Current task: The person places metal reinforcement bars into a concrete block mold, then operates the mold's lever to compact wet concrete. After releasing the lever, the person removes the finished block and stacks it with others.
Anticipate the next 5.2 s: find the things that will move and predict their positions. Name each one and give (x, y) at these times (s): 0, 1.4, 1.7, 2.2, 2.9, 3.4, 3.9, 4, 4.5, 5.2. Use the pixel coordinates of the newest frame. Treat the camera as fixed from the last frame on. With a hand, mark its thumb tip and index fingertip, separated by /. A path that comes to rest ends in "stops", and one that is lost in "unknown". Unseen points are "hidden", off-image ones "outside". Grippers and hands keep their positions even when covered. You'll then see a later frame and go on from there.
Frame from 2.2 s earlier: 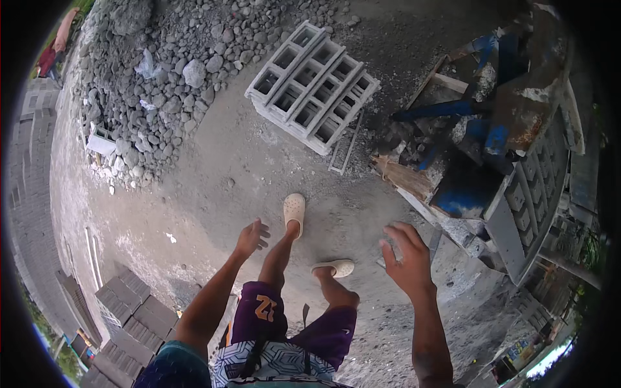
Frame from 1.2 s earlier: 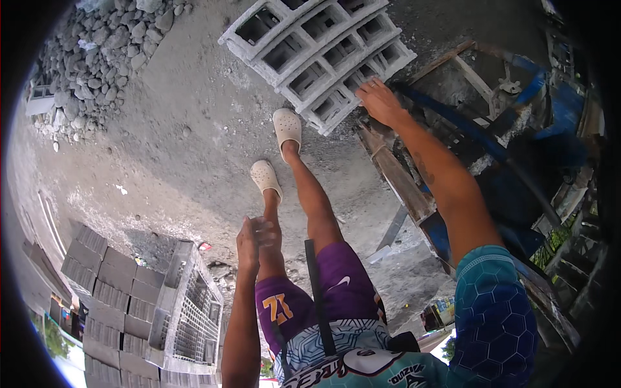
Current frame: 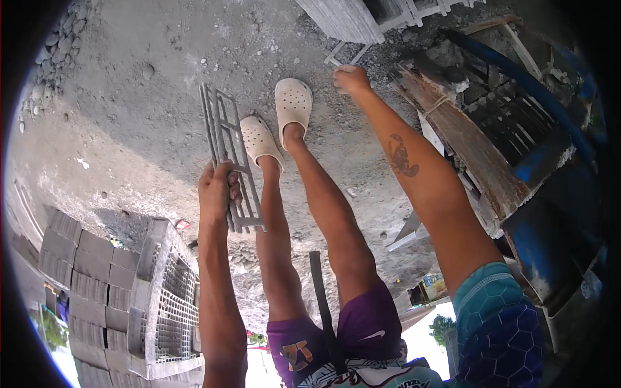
bundle of ladder-shaped metal frames: (231, 160) outside outside (520, 361) (538, 347) (474, 387) (426, 327) (420, 318) (410, 314) (425, 302)
left hand: (230, 158)/(231, 159) (310, 387)/(302, 374) outside (509, 387)/(526, 357) (518, 369)/(538, 349) (475, 376)/(492, 355) (428, 316)/(432, 289) (423, 323)/(416, 302) (332, 387)/(312, 379) (351, 380)/(337, 374)
right hand: (339, 69)/(337, 69) outside outside (507, 385)/(506, 378) (524, 381)/(535, 377) outside (434, 329)/(431, 331) (426, 323)/(424, 321) (418, 313)/(415, 310) (428, 308)/(427, 306)

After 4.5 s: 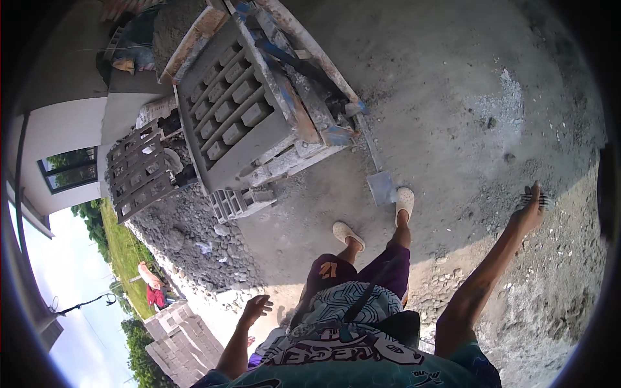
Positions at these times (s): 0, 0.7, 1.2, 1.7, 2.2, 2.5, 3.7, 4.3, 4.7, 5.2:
bundle of ladder-shaped metal frames: (534, 200) (456, 180) (391, 128) (399, 209) (293, 204) (234, 214) (209, 201) (213, 234) (214, 242) (219, 251)
left hand: (267, 297)/(269, 297) (273, 293)/(276, 293) (284, 324)/(286, 324) (337, 224)/(356, 229) (302, 222)/(310, 200) (241, 240)/(241, 201) (203, 195)/(215, 188) (205, 230)/(216, 221) (207, 238)/(218, 230) (213, 249)/(223, 240)
right hand: (537, 182)/(533, 184) (466, 177)/(468, 177) (351, 166)/(367, 166) (368, 251)/(385, 235) (290, 285)/(287, 267) (236, 258)/(239, 247) (196, 175)/(193, 169) (195, 161)/(196, 148) (190, 158)/(193, 146) (196, 162)/(199, 152)

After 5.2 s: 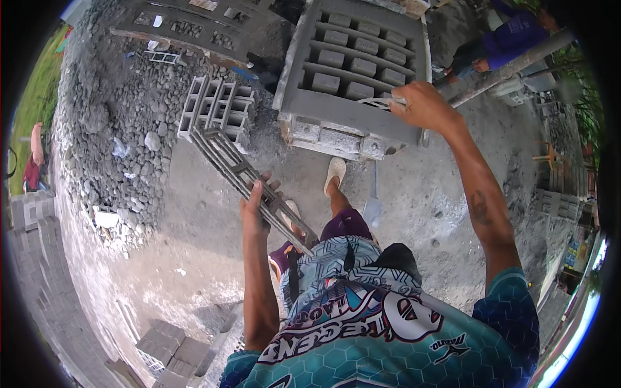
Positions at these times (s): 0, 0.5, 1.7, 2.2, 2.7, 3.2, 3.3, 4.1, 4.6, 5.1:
bundle of ladder-shaped metal frames: (252, 187) (254, 165) (286, 125) (296, 118) (289, 131) (303, 118) (311, 111) (343, 102) (362, 104) (360, 35)
ladder-shaped metal frame: (382, 102) (394, 84) (357, 96) (360, 93) hidden hidden hidden hidden hidden hidden
left hand: (256, 182)/(259, 176) (263, 158)/(263, 152) (302, 119)/(298, 118) (313, 116)/(308, 113) (304, 130)/(300, 124) (328, 118)/(314, 117) (334, 117)/(320, 113) (350, 104)/(349, 111) (366, 93)/(364, 106) (241, 21)/(232, 25)
right hand: (391, 106)/(403, 104) (416, 83)/(431, 82) (409, 92)/(416, 102) (399, 108)/(397, 102) (419, 126)/(416, 122) (350, 113)/(344, 106) (339, 103)/(334, 96) (360, 94)/(359, 86) (368, 107)/(362, 107) (377, 41)/(378, 40)

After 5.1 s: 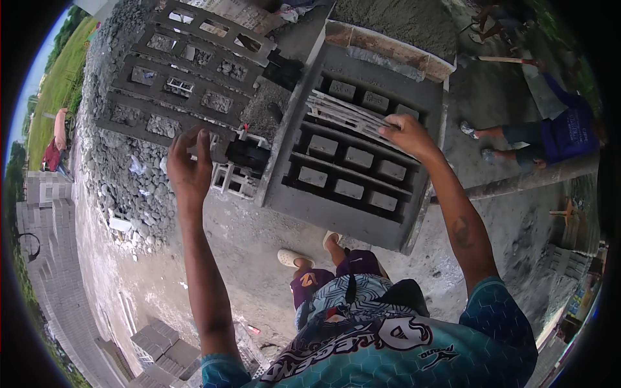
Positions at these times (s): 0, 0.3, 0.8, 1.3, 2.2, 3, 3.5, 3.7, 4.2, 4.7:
bundle of ladder-shaped metal frames: (361, 118) (371, 98) (375, 101) (382, 106) (366, 137) (357, 160) (358, 161) (361, 162) (352, 167) (383, 153)
left hand: (208, 131)/(203, 128) (178, 106)/(161, 97) (178, 108)/(162, 100) (178, 109)/(162, 101) (178, 109)/(162, 100) (179, 108)/(163, 99) (179, 109)/(163, 99) (180, 108)/(163, 98) (181, 106)/(167, 96) (182, 107)/(170, 96)
right hand: (379, 130)/(383, 123) (368, 110)/(368, 101) (375, 118)/(373, 108) (383, 115)/(381, 107) (366, 150)/(362, 138) (351, 172)/(352, 163) (406, 176)/(410, 166) (414, 179)/(419, 173) (400, 182)/(405, 171) (404, 144)/(397, 141)

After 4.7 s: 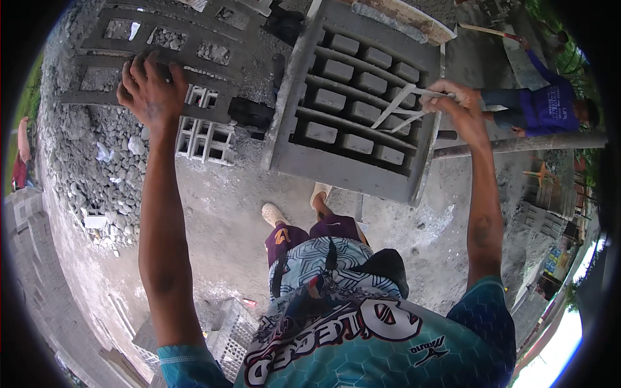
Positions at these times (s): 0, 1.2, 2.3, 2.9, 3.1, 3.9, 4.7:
bundle of ladder-shaped metal frames: (408, 107) (391, 144) (415, 114) (411, 126) (427, 134) (408, 87) (403, 69)
right hand: (429, 100)/(421, 97) (386, 158)/(391, 156) (480, 94)/(474, 113) (484, 133)/(468, 143) (489, 141)/(477, 150) (415, 48)/(428, 60) (402, 22)/(421, 42)

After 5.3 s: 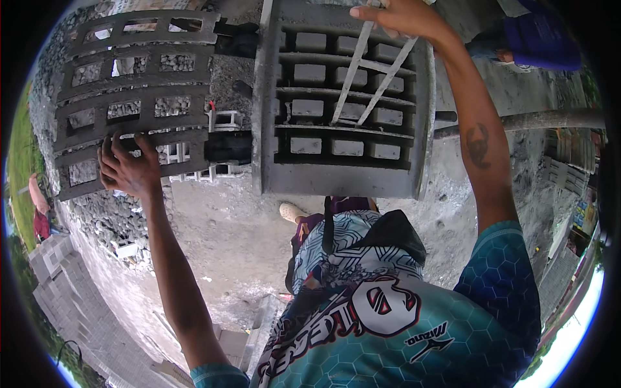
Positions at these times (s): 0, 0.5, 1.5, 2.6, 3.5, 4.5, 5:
bundle of ladder-shaped metal frames: (374, 70) (368, 114) (379, 159) (353, 117) hidden hidden hidden
sliding feed box of wet concrete: (351, 1) (351, 1) (351, 1) (351, 1) (351, 1) (342, 124) (364, 384)
left hand: (137, 132)/(116, 130) (136, 134)/(117, 132) (136, 131)/(115, 128) (136, 133)/(116, 130) (134, 136)/(113, 136) (133, 122)/(117, 116) (183, 132)/(167, 123)
right hand: (359, 9)/(382, 23) (367, 108)/(391, 107) (370, 194)/(383, 187) (393, 139)/(395, 127) (388, 101)/(387, 92) (340, 90)/(346, 77) (358, 215)/(368, 196)

